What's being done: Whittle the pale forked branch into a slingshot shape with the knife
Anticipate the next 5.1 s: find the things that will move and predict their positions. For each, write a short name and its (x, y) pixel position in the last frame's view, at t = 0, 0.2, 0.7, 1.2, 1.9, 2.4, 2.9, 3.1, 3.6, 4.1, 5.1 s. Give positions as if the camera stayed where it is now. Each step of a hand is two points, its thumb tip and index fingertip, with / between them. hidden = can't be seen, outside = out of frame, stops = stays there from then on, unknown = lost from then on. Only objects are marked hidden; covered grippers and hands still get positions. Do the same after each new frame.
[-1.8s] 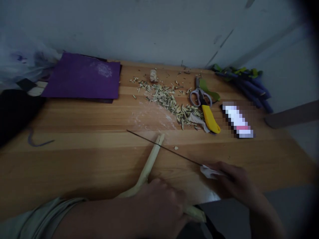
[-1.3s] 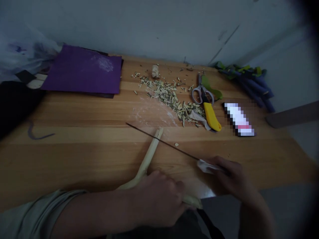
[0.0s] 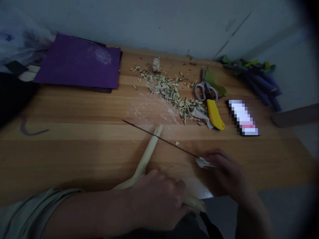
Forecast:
pale forked branch: (139, 174) (136, 174) (135, 170) (136, 168) (136, 169) (136, 168) (139, 180) (138, 179) (146, 194) (137, 175) (140, 182)
thin saw blade with white wrapped handle: (168, 142) (151, 135) (159, 137) (160, 136) (158, 135) (158, 135) (147, 135) (167, 147) (157, 144) (170, 146) (165, 148)
left hand: (191, 211)/(175, 198) (190, 206)/(176, 194) (189, 192)/(172, 185) (186, 192)/(172, 183) (187, 192)/(171, 183) (187, 192)/(172, 182) (190, 229)/(175, 210) (188, 224)/(175, 206) outside (187, 210)/(174, 200) (187, 224)/(175, 211)
right hand: (209, 164)/(200, 163) (196, 161)/(187, 159) (194, 167)/(194, 157) (199, 172)/(198, 164) (199, 155)/(200, 154) (201, 158)/(198, 153) (185, 164)/(181, 158) (206, 173)/(196, 167) (192, 177)/(183, 167) (210, 176)/(201, 166) (204, 176)/(194, 166)

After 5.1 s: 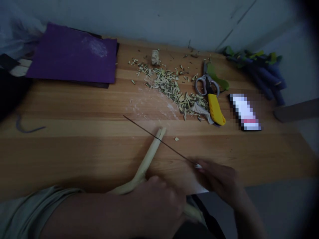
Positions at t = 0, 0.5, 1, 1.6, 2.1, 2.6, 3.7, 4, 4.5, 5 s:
pale forked branch: (139, 178) (141, 181) (141, 178) (132, 164) (138, 178) (138, 179) (138, 172) (138, 170) (137, 170) (136, 168)
thin saw blade with white wrapped handle: (165, 144) (159, 140) (169, 145) (162, 136) (150, 133) (150, 134) (164, 141) (172, 144) (150, 131) (163, 137)
left hand: (185, 218)/(174, 205) (186, 224)/(174, 211) (188, 222)/(176, 207) (180, 184)/(169, 180) (182, 211)/(172, 201) (183, 218)/(174, 206) (181, 211)/(173, 204) (182, 203)/(172, 196) (181, 203)/(171, 198) (187, 198)/(172, 191)
right hand: (203, 171)/(193, 161) (197, 170)/(188, 161) (206, 174)/(196, 165) (200, 165)/(191, 157) (187, 160)/(179, 153) (190, 165)/(182, 156) (202, 165)/(192, 156) (208, 162)/(197, 153) (199, 160)/(191, 152) (205, 159)/(195, 152)

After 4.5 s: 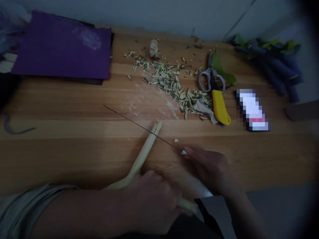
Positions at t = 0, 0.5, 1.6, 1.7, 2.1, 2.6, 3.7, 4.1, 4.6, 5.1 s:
pale forked branch: (134, 173) (133, 171) (117, 110) (123, 115) (127, 126) (125, 119) (137, 131) (121, 115) (139, 130) (141, 139)
thin saw blade with white wrapped handle: (149, 131) (163, 137) (150, 98) (149, 99) (149, 100) (154, 100) (151, 99) (151, 100) (154, 97) (151, 100)
left hand: (179, 209)/(169, 203) (186, 206)/(170, 196) (127, 111)/(124, 117) (128, 117)/(128, 119) (136, 123)/(133, 123) (132, 116)/(124, 116) (139, 124)/(134, 117) (128, 112)/(120, 111) (139, 120)/(136, 112) (144, 129)/(142, 118)
right hand: (200, 163)/(191, 155) (206, 163)/(196, 155) (178, 119)/(175, 120) (180, 118)/(177, 119) (175, 123)/(173, 123) (184, 124)/(180, 122) (178, 121)/(178, 123) (181, 123)/(179, 123) (180, 122)/(179, 122) (178, 124)/(178, 125)

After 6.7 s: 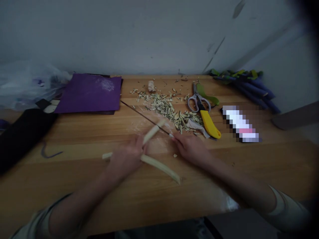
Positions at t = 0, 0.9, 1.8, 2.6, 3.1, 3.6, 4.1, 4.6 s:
pale forked branch: (143, 154) (142, 151) (140, 155) (136, 156) (134, 157) (124, 157) (137, 170) (138, 175)
thin saw blade with white wrapped handle: (150, 121) (150, 116) (149, 121) (153, 123) (152, 118) (162, 114) (163, 125) (163, 125)
left hand: (145, 145)/(143, 139) (147, 144)/(144, 135) (144, 148)/(144, 141) (132, 143)/(144, 135) (133, 142)/(146, 134) (130, 144)/(138, 133) (140, 160)/(155, 154) (145, 172)/(154, 162)
right hand: (175, 140)/(175, 142) (173, 137)/(174, 137) (171, 139)/(169, 143) (173, 139)/(170, 145) (174, 139)/(171, 145) (181, 130)/(182, 136) (180, 147)/(185, 159) (180, 151)/(195, 163)

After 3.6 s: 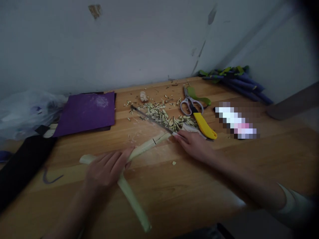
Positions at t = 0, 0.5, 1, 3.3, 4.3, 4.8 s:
pale forked branch: (121, 174) (135, 186) (136, 191) (124, 163) (131, 161) (129, 157)
thin saw blade with white wrapped handle: (157, 123) (156, 136) (156, 136) (152, 134) (147, 136) (146, 134)
left hand: (127, 159)/(133, 148) (138, 174)/(152, 166) (145, 185)/(153, 174) (133, 153)/(131, 147) (138, 155)/(136, 152) (130, 154)/(134, 152)
right hand: (177, 136)/(179, 142) (174, 157)/(182, 167) (175, 161)/(192, 170) (180, 142)/(182, 140) (180, 156)/(171, 150) (180, 156)/(171, 149)

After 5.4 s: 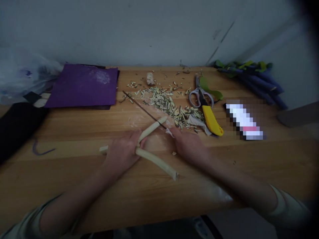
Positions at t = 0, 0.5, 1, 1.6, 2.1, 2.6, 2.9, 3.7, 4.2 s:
pale forked branch: (138, 148) (142, 154) (126, 134) (141, 151) (133, 138) (136, 144) (138, 149) (135, 143) (136, 145)
left hand: (146, 142)/(143, 136) (147, 158)/(152, 133) (129, 139)/(137, 131) (138, 149)/(141, 146) (134, 142)/(139, 138) unknown
right hand: (179, 140)/(170, 134) (179, 137)/(172, 132) (178, 139)/(176, 138) stops

